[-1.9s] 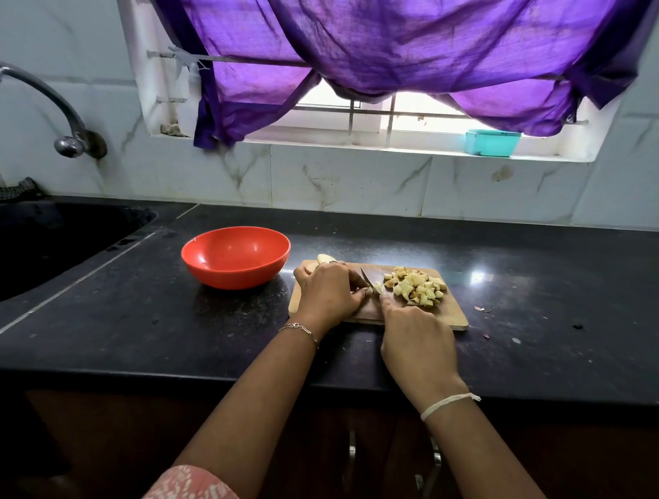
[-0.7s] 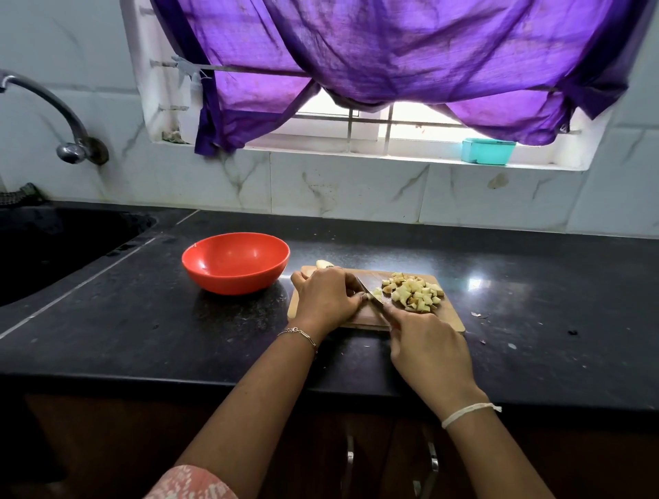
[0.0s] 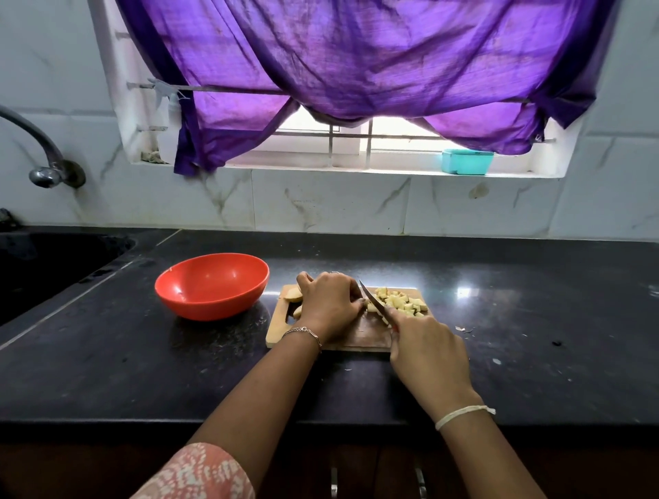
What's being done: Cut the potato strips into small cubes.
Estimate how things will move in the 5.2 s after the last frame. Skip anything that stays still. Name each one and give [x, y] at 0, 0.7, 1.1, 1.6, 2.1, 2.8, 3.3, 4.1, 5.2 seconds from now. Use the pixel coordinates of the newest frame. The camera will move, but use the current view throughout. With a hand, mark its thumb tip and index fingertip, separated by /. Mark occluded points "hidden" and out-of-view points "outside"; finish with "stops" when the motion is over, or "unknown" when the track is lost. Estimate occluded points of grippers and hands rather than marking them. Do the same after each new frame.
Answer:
red-handled knife: [381, 308] [398, 314] [404, 309] [361, 313] [365, 316] [381, 321] [373, 318] [366, 322] [362, 323]
small potato piece: hidden [303, 310] [303, 310] [303, 310] [312, 310] [359, 312] [353, 311] stops
left hand: [368, 292]/[361, 294] [376, 297]/[380, 286] [333, 275]/[352, 260] [290, 287]/[299, 281] [318, 304]/[311, 296] [360, 305]/[348, 295] [356, 304]/[346, 300] [352, 305]/[345, 303] [353, 307]/[342, 306]
right hand: [394, 317]/[382, 291] [406, 314]/[402, 308] [409, 314]/[409, 294] [363, 325]/[364, 293] [369, 330]/[371, 300] [389, 338]/[377, 299] [387, 338]/[376, 298] [387, 344]/[365, 300] [380, 346]/[363, 298]

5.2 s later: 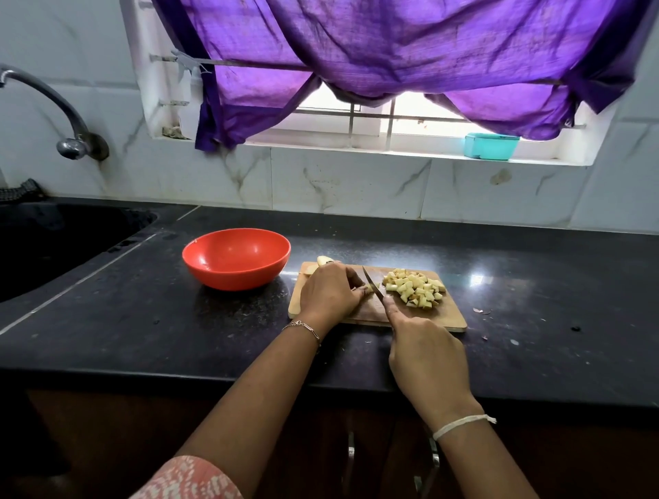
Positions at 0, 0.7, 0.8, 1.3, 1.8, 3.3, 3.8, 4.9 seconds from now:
red-handled knife: [383, 298] [383, 301] [386, 296] [373, 297] [377, 295] [379, 296] [389, 298] [422, 295]
left hand: [372, 285]/[361, 283] [367, 285]/[362, 282] [366, 285]/[362, 283] [361, 286]/[359, 285] [363, 286]/[358, 285] [343, 275]/[351, 276] [349, 279]/[348, 273] [370, 286]/[368, 276]
right hand: [400, 321]/[385, 275] [399, 321]/[386, 275] [401, 324]/[389, 274] [393, 318]/[374, 275] [393, 319]/[381, 271] [394, 317]/[384, 275] [404, 314]/[391, 275] [433, 313]/[427, 275]

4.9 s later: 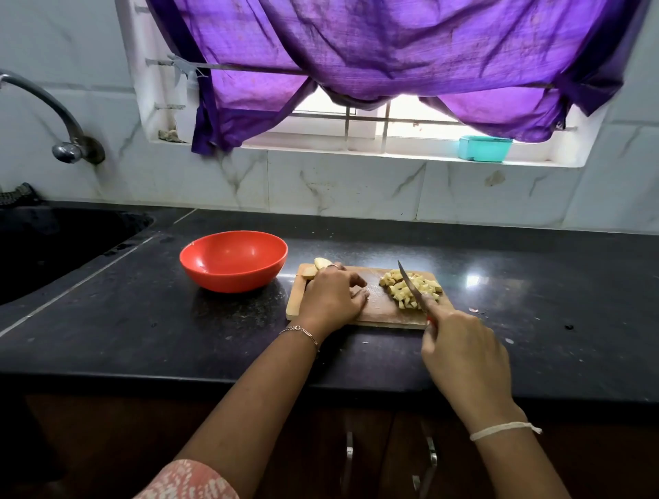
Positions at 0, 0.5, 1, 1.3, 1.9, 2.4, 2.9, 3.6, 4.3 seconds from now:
red-handled knife: [418, 295] [455, 297] [446, 297] [450, 290] [371, 283] [371, 283] [371, 284] [384, 285] [395, 293]
oval potato slice: [322, 263] [322, 263] [322, 263] [322, 263] [322, 263] [327, 266] [328, 264] [366, 286] [371, 293]
oval potato slice: [308, 271] [308, 271] [308, 271] [308, 271] [316, 271] [322, 272] [338, 279] [362, 291] hidden
left hand: [367, 287]/[364, 277] [401, 292]/[392, 274] [398, 291]/[392, 271] [394, 284]/[393, 270] [316, 272]/[314, 246] [318, 270]/[317, 254] [305, 256]/[312, 236] [360, 282]/[363, 274] [372, 303]/[373, 273]
right hand: [429, 313]/[423, 275] [469, 308]/[461, 276] [458, 309]/[447, 277] [461, 303]/[454, 270] [382, 299]/[373, 266] [378, 298]/[372, 265] [378, 299]/[374, 267] [389, 302]/[382, 268] [404, 309]/[398, 279]

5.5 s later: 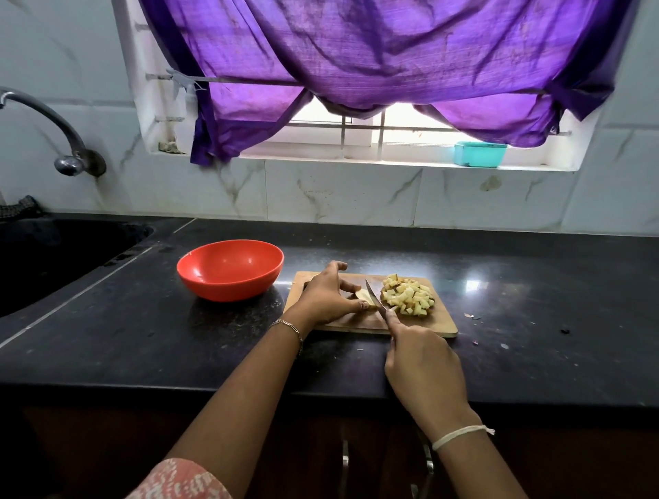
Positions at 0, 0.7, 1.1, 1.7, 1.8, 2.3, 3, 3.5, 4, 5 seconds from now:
red-handled knife: [381, 307] [375, 303] [379, 311] [373, 307] [374, 306] [372, 305] [380, 309] [376, 309] [368, 307] [379, 309]
left hand: [368, 305]/[347, 266] [370, 309]/[347, 267] [369, 307]/[342, 263] [368, 306]/[346, 271] [367, 306]/[345, 272] [367, 302]/[351, 265] [372, 308]/[342, 252] [370, 308]/[339, 253] [365, 309]/[341, 259] [363, 307]/[364, 263]
right hand: [393, 330]/[386, 288] [385, 319]/[376, 286] [390, 330]/[384, 286] [384, 324]/[372, 286] [384, 323]/[371, 290] [383, 323]/[371, 294] [396, 333]/[379, 293] [388, 334]/[378, 288] [375, 318]/[362, 301] [399, 335]/[377, 296]

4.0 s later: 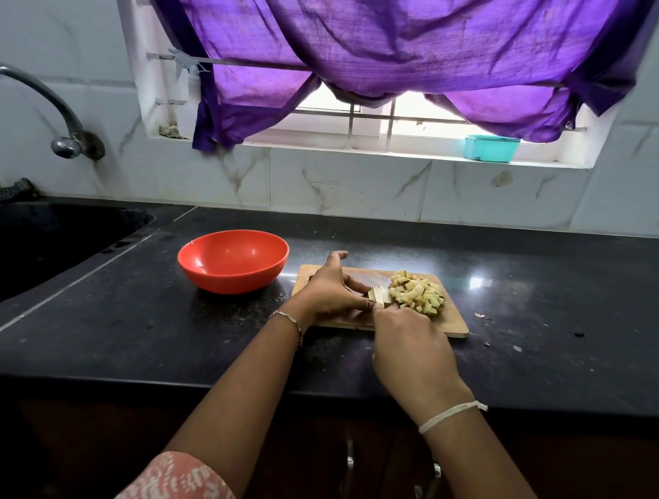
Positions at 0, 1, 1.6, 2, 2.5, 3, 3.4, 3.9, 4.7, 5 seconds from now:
red-handled knife: [378, 305] [390, 307] [389, 303] [386, 300] [393, 300] [386, 301] [385, 300] [389, 298] [388, 305] [393, 308]
left hand: [373, 305]/[348, 253] [371, 303]/[372, 257] [365, 304]/[359, 259] [365, 303]/[359, 257] [366, 303]/[357, 256] [366, 302]/[355, 256] [365, 301]/[356, 255] [367, 301]/[354, 253] [379, 304]/[382, 289] [378, 299]/[382, 290]
right hand: [386, 316]/[372, 298] [410, 334]/[388, 293] [406, 321]/[382, 286] [410, 312]/[382, 295] [410, 301]/[382, 289] [405, 324]/[379, 282] [412, 315]/[378, 288] [405, 305]/[376, 292] [403, 330]/[383, 290] [411, 327]/[386, 296]

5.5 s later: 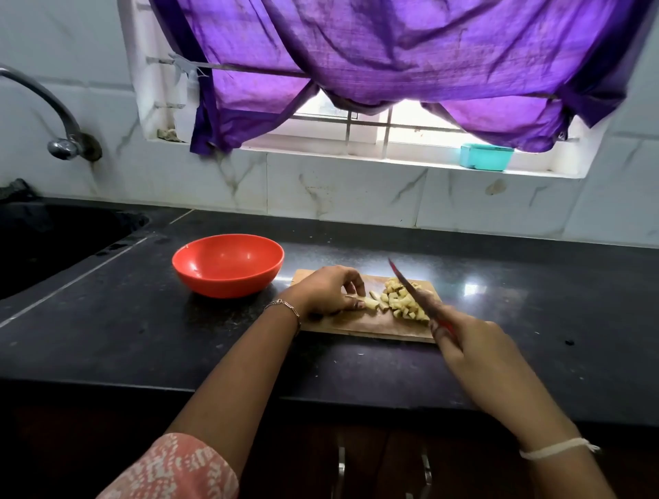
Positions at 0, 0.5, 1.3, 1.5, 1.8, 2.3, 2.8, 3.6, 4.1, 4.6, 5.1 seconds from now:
red-handled knife: [421, 300] [420, 293] [418, 295] [416, 295] [417, 296] [407, 305] [390, 316] [388, 311] [371, 314] [383, 309] [362, 311]
left hand: [363, 304]/[363, 294] [375, 293]/[358, 268] [381, 291]/[375, 284] [387, 290]/[382, 286] [384, 291]/[379, 277] [365, 289]/[361, 290] [363, 293]/[359, 290] [362, 293]/[352, 290] [359, 293]/[356, 290] stops
right hand: [431, 324]/[413, 279] [421, 314]/[416, 275] [421, 319]/[419, 280] [420, 320]/[424, 279] [418, 320]/[422, 279] [410, 326]/[398, 287] [402, 337]/[387, 297] [405, 336]/[388, 289] [394, 337]/[372, 295] [399, 335]/[383, 285] [385, 334]/[365, 290]

